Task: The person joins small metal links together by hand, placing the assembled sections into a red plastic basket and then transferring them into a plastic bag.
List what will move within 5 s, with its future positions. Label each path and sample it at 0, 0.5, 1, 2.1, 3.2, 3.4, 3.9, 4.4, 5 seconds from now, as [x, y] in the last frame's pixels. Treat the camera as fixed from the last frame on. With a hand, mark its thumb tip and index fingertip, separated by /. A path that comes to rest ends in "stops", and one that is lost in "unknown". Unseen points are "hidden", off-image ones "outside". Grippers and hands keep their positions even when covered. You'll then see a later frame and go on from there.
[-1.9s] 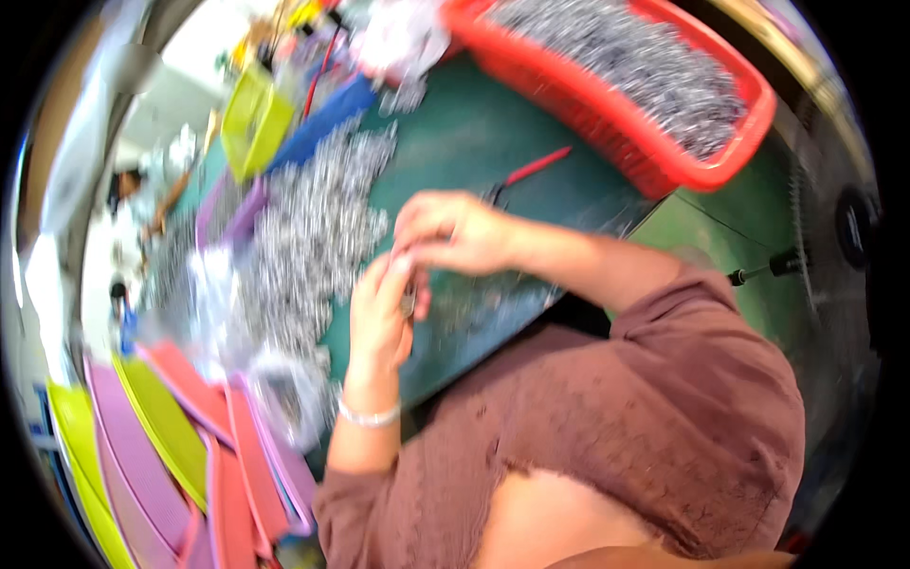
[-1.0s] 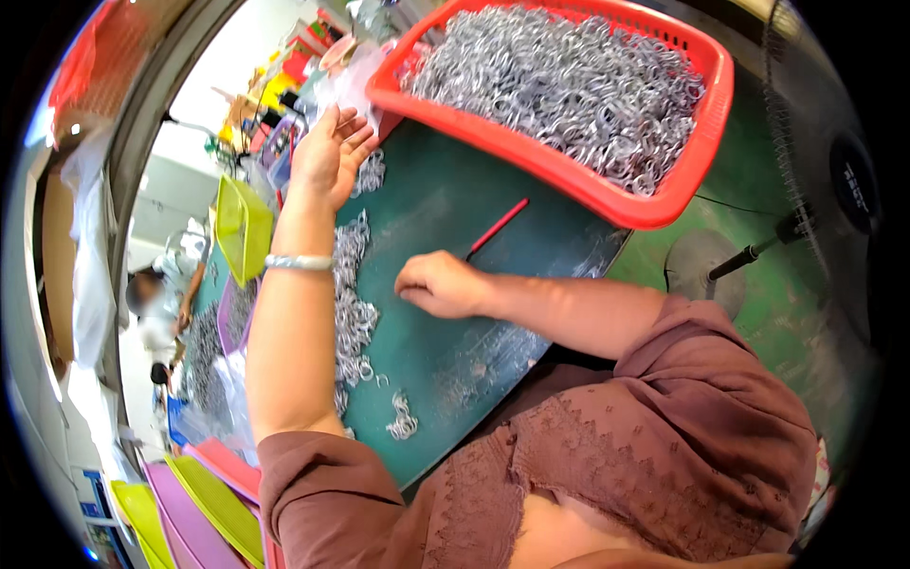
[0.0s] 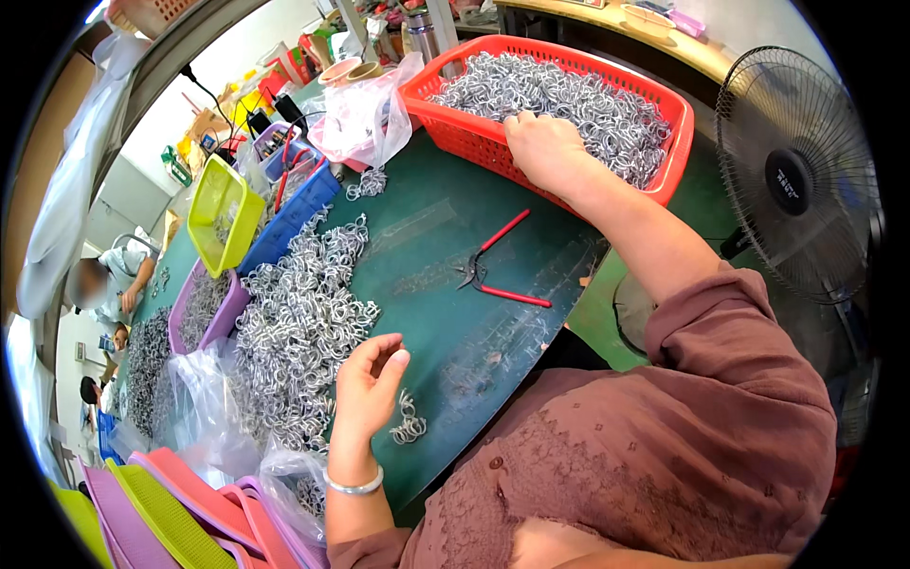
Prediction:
red plastic basket of metal links: [552, 117] [540, 117] [512, 127] [527, 127] [494, 90] [489, 88] [499, 92] [499, 73] [482, 78]
small pink plastic basket: [353, 131] [353, 131] [357, 123] [373, 124] stops
left hand: [400, 355]/[398, 339] [406, 232]/[409, 227] [380, 150]/[358, 140] [393, 115]/[419, 113] [401, 115]/[412, 114] [396, 113]/[404, 112] [434, 181]/[437, 181] [399, 142]/[400, 130] [309, 138]/[304, 130]
right hand: [525, 143]/[522, 132] [543, 154]/[539, 143] [599, 202]/[577, 169] [601, 208]/[584, 181] [617, 230]/[608, 219] [618, 227]/[606, 217] [616, 225]/[597, 204] [605, 231]/[591, 199] [610, 223]/[596, 202]

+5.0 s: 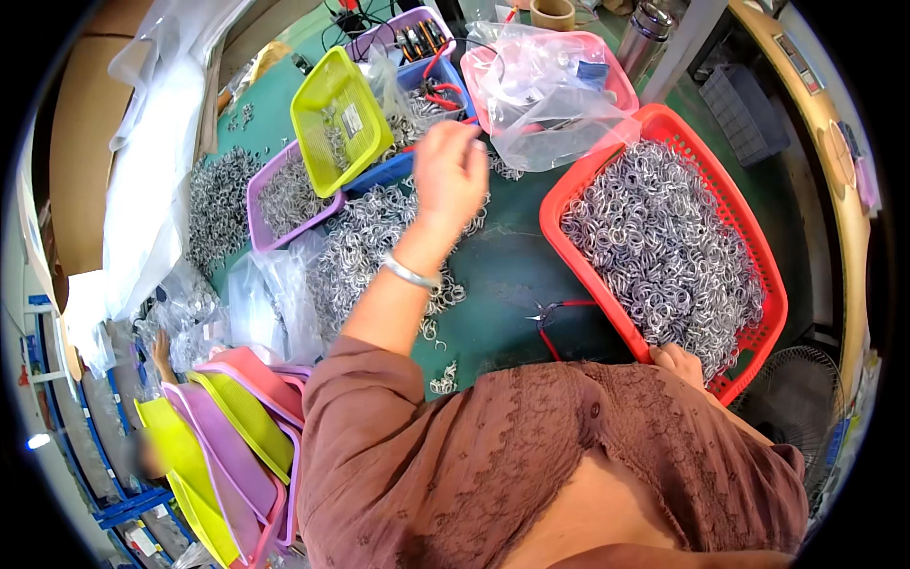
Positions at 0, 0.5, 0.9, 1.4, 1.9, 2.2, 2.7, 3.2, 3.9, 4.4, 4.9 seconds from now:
large clear plastic bag: [547, 102] [538, 105] [532, 106] [540, 109] [540, 116] [546, 114] [542, 112] [535, 90] [632, 109] [565, 88] [579, 107]
left hand: [477, 143]/[475, 129] [502, 80]/[469, 62] [476, 47]/[477, 49] [500, 95]/[505, 94] [519, 133]/[519, 126] [523, 123]/[521, 119] [492, 85]/[472, 54] [474, 83]/[461, 66] [527, 123]/[549, 103] [559, 133]/[568, 128] [561, 172]/[554, 136]
right hand: [647, 370]/[653, 352] [656, 320]/[657, 304] [672, 302]/[676, 291] [656, 143]/[653, 133] [524, 60]/[530, 52] [529, 28]/[537, 28] [520, 35]/[524, 37] outside [776, 54]/[758, 45] [758, 149]/[750, 147] [633, 153]/[617, 131]

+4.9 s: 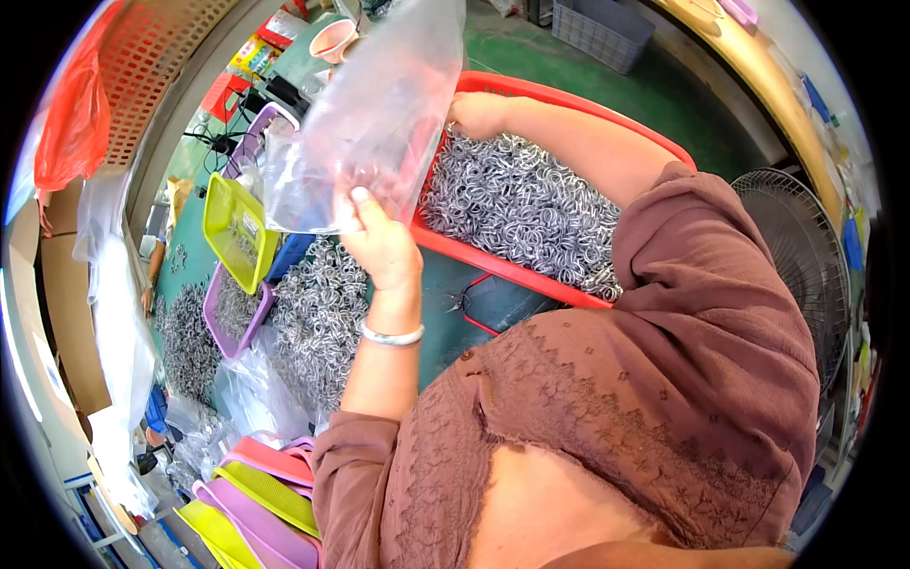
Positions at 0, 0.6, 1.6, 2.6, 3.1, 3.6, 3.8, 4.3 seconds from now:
large clear plastic bag: [370, 128] [392, 140] [378, 152] [396, 120] [375, 134] [383, 133] [383, 127] [397, 122]
left hand: [358, 188]/[346, 165] [403, 197]/[388, 181] [423, 224]/[404, 178] [390, 148]/[366, 121] [416, 216]/[396, 184] [415, 204]/[411, 195] [415, 185]/[411, 176] [436, 171]/[445, 155]
right hand: [458, 128]/[437, 120] [466, 140]/[458, 130] [429, 149]/[390, 136] [422, 162]/[415, 156] [447, 142]/[420, 120] [453, 132]/[433, 110] [460, 117]/[441, 91] [476, 140]/[472, 137]

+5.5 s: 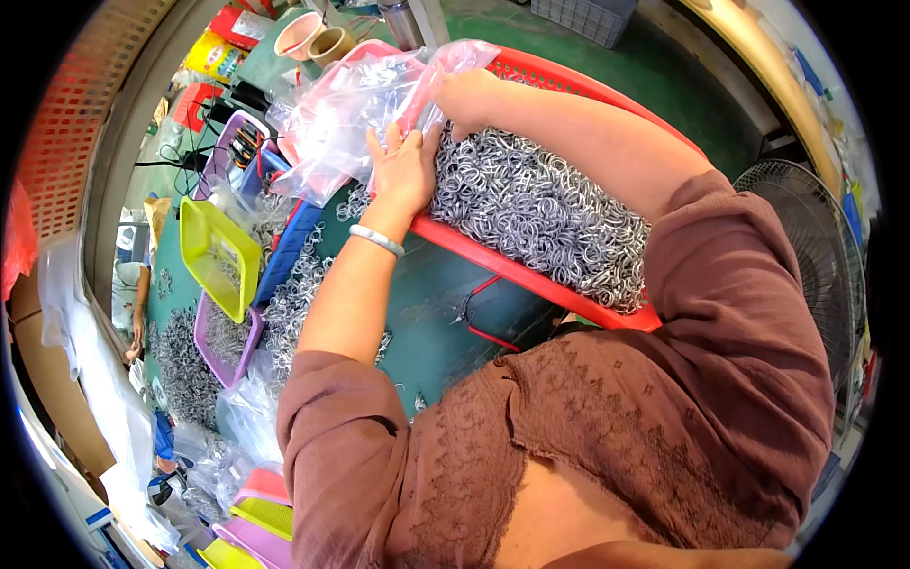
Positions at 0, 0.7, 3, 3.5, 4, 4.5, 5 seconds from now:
large clear plastic bag: [370, 114] [352, 120] [364, 108] stops
left hand: [424, 152]/[435, 134] [425, 154]/[433, 139] [482, 475]/[499, 467] [650, 224]/[661, 212] [621, 178]/[616, 163] [529, 308]/[524, 291] [421, 373]/[414, 369]
right hand: [469, 122]/[460, 111] [436, 98]/[427, 94] [733, 452]/[740, 442] [687, 290]/[686, 277] [680, 286]/[678, 274] [679, 325]/[680, 314] [458, 379]/[452, 372]

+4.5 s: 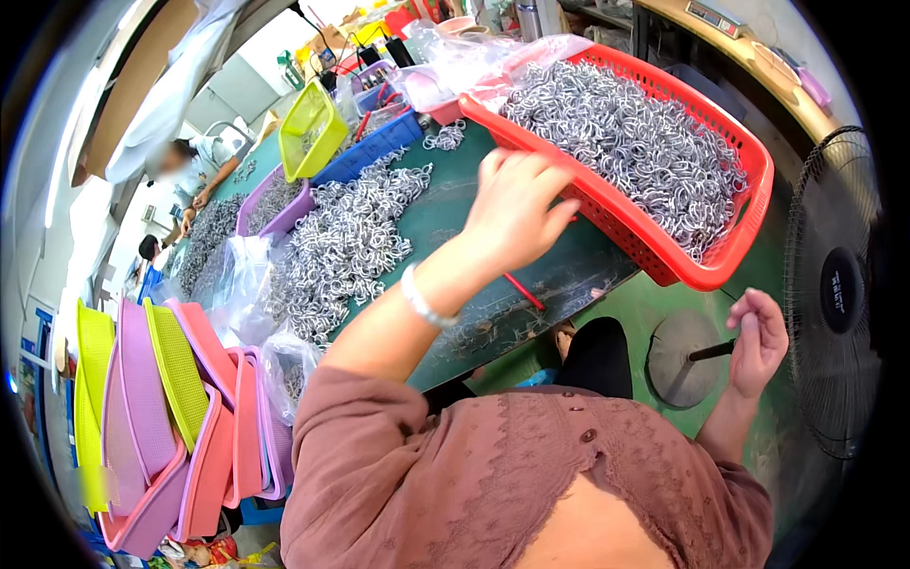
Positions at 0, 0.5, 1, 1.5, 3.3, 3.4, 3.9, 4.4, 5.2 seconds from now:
small zip bag marked #8: hidden hidden hidden hidden hidden hidden hidden [384, 51] [510, 93]
small clear zip bag: hidden hidden hidden hidden hidden hidden hidden [401, 76] [532, 178]
left hand: [572, 207]/[571, 179] [422, 281]/[417, 270] [399, 295]/[396, 285] [389, 292]/[386, 282] [395, 290]/[392, 281] [396, 289]/[393, 280] [396, 288]/[393, 280] [394, 286]/[390, 275] [488, 92]/[493, 83]
right hand: [747, 318]/[748, 295] [461, 242]/[458, 232] [414, 92]/[412, 89] [440, 85]/[437, 81] [452, 88]/[458, 91] [447, 84]/[452, 89] [441, 70]/[444, 69] [393, 33]/[395, 34] [533, 98]/[531, 75]

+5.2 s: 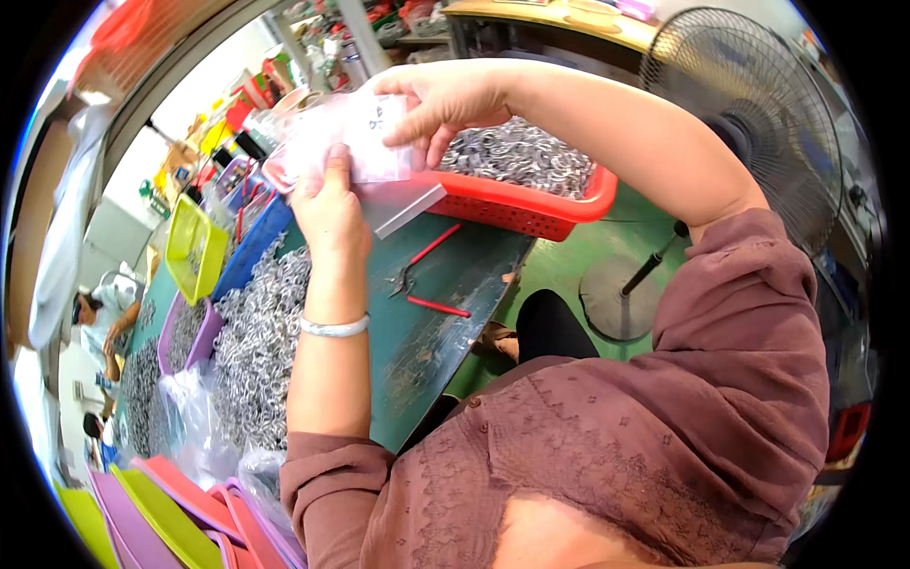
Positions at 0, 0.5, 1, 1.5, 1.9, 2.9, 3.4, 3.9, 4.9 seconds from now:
small zip bag marked #8: [355, 139] [367, 135] [382, 159] [389, 162] [399, 164] [404, 164] [407, 166] [408, 170] [377, 185]
small clear zip bag: [401, 203] [490, 54] [579, 112] [590, 129] [588, 120] [597, 151] [595, 151] [596, 150] [591, 139]
left hand: [336, 147]/[338, 138] [348, 141]/[356, 132] [358, 161]/[374, 153] [366, 164]/[381, 156] [376, 164]/[391, 156] [380, 164]/[395, 156] [384, 167]/[399, 159] [385, 170]/[399, 163] [358, 186]/[372, 178]
right hand: [376, 133]/[368, 116] [534, 34]/[521, 36] [601, 93]/[595, 94] [610, 112]/[606, 111] [611, 107]/[607, 101] [612, 140]/[607, 151] [606, 137]/[596, 149] [624, 126]/[586, 131] [614, 98]/[581, 100]

